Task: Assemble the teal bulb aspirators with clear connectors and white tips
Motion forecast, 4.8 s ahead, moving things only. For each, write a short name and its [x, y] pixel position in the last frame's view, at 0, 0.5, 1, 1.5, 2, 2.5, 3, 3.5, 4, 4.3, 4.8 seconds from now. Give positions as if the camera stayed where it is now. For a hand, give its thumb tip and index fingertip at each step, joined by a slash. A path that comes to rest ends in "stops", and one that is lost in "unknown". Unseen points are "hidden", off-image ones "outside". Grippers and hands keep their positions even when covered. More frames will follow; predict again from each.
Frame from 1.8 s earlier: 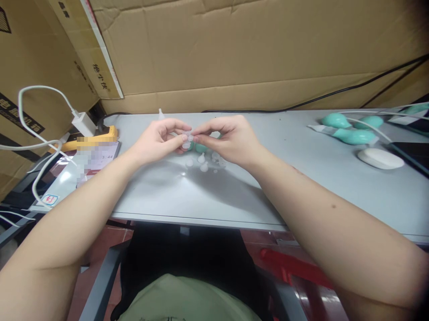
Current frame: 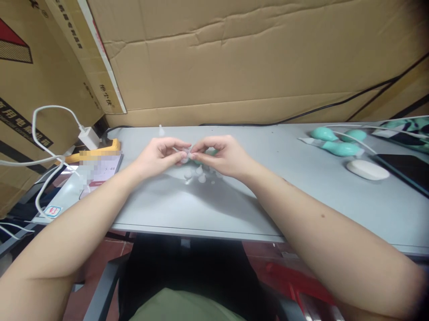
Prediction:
teal bulb: [187, 159] [187, 159] [187, 159] [187, 159] [187, 159] [187, 159] [187, 159] [187, 159] [182, 156] [179, 157] [177, 159]
left hand: [191, 154]/[191, 148] [191, 151]/[194, 142] [194, 158]/[199, 147] [194, 156]/[193, 156] [192, 160]/[195, 156] [192, 162]/[190, 160] [194, 161]/[188, 157] [184, 150]/[188, 137] [186, 161]/[184, 148] [189, 161]/[180, 153] [180, 165]/[180, 157]
right hand: [184, 160]/[191, 158] [188, 154]/[198, 150] [192, 154]/[182, 146] [191, 155]/[187, 152] [190, 157]/[187, 154] [188, 160]/[187, 157] [185, 163]/[186, 156] [188, 161]/[192, 151] [187, 160]/[193, 152] [186, 163]/[189, 155] [189, 161]/[190, 154]

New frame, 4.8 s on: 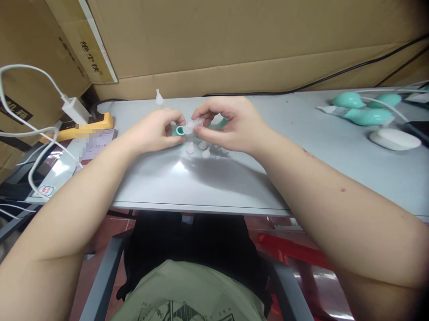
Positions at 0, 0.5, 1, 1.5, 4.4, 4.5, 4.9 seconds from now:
teal bulb: [178, 131] [176, 118] [175, 127] [177, 130] [182, 128] stops
clear connector: [193, 126] [193, 118] [192, 122] [194, 125] [199, 123] [203, 122] [199, 124]
left hand: [182, 140]/[182, 131] [188, 122]/[184, 122] [190, 134]/[189, 131] [190, 137]/[185, 136] unknown

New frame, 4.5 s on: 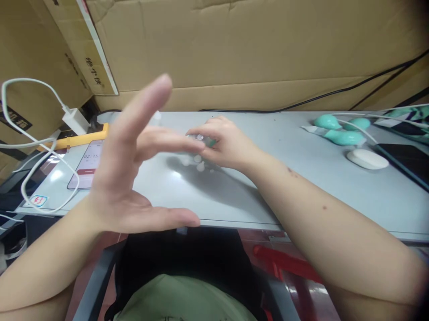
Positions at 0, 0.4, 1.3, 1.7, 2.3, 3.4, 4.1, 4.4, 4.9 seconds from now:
clear connector: [198, 137] [195, 139] [197, 135] [192, 138] [191, 137] [189, 138] [189, 136] [189, 133] [188, 139]
left hand: [193, 225]/[167, 99] [176, 210]/[177, 166] [184, 148]/[191, 132] [185, 144]/[184, 143] [183, 143]/[183, 138] [182, 144]/[182, 140] [182, 142]/[184, 139] [183, 141]/[185, 136] [181, 145]/[181, 141]
right hand: [189, 143]/[186, 141] [188, 145]/[185, 141] [190, 141]/[185, 139] [188, 142]/[180, 139] [191, 142]/[193, 136] [190, 141]/[185, 138] [188, 140]/[185, 135] [187, 139]/[183, 134] [187, 141]/[183, 141]

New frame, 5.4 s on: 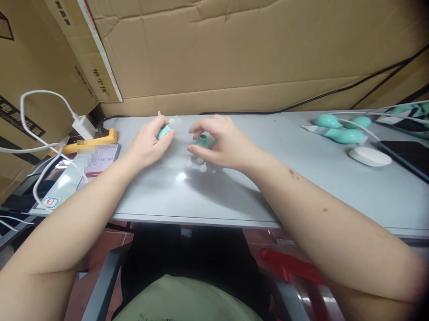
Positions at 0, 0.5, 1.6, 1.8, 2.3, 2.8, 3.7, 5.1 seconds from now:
teal bulb: [164, 133] [166, 137] [171, 143] [171, 144] [170, 146] [171, 146] [171, 148] [174, 142]
clear connector: [172, 123] [176, 130] [181, 138] [181, 138] [182, 140] [182, 141] [183, 143] [182, 135]
white nozzle tip: hidden [190, 154] [190, 136] [189, 137] [191, 140] [191, 141] [191, 143] [189, 130]
left hand: [173, 132]/[173, 130] [179, 137]/[177, 138] [184, 145]/[182, 145] [184, 145]/[182, 147] [184, 146]/[181, 149] [184, 147]/[182, 149] [183, 149]/[182, 151] [186, 140]/[184, 139]
right hand: [190, 148]/[187, 137] [190, 156]/[187, 157] [189, 142]/[187, 133] [190, 142]/[187, 135] [191, 142]/[187, 140] [191, 144]/[186, 143] [193, 146]/[187, 144] [194, 127]/[192, 109]

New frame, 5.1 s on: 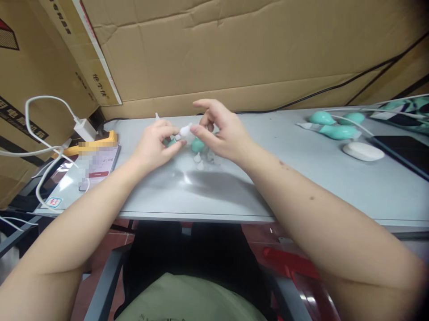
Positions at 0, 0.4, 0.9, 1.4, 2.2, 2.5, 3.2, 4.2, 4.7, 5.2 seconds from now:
white nozzle tip: [186, 130] [176, 123] stops
small white tip piece: hidden [200, 166] [200, 166] [200, 166] [200, 166] [198, 165] [192, 163] [189, 161] [186, 140] [186, 138]
clear connector: hidden [211, 155] [211, 155] [211, 155] hidden hidden hidden [211, 153] [190, 148] [190, 144]
left hand: [184, 140]/[181, 139] [177, 137]/[176, 128] [171, 137]/[173, 116] [174, 136]/[179, 123] [197, 168]/[205, 162] [194, 165]/[193, 166] [188, 166]/[188, 166] [188, 162]/[185, 161] [190, 139]/[178, 140] [188, 137]/[177, 137]
right hand: [190, 127]/[188, 111] [192, 127]/[190, 116] [197, 124]/[196, 108] [209, 151]/[216, 149] unknown

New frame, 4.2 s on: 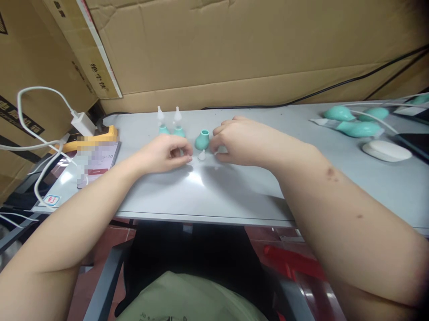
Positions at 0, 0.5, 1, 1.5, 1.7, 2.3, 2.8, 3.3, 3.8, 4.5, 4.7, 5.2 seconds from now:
small white tip piece: [193, 159] [190, 137] [190, 134] [191, 135] [191, 133] [190, 138] [190, 140] [190, 145] [193, 147] [190, 130] [191, 133] [192, 137]
clear connector: [216, 151] [194, 145] [194, 141] [194, 141] [195, 138] [194, 142] [194, 142] [194, 147] [195, 149] [193, 132] [195, 135] [194, 139]
left hand: [191, 160]/[188, 159] [195, 135]/[182, 136] [193, 132]/[180, 133] [192, 135]/[190, 129] [192, 133]/[190, 130] [194, 141]/[191, 134] [194, 143]/[192, 138] [193, 149]/[193, 142] [194, 150]/[194, 147] [195, 130]/[190, 128] [197, 132]/[191, 131] [196, 138]/[193, 135]
right hand: [222, 151]/[219, 158] [196, 146]/[196, 152] [195, 135]/[194, 142] [192, 136]/[197, 143] [193, 134]/[197, 141] [195, 139]/[196, 143] [193, 141]/[197, 144] [191, 151]/[197, 144] [194, 157]/[204, 146] [188, 132]/[195, 134] [190, 135]/[197, 134] [193, 141]/[197, 134]

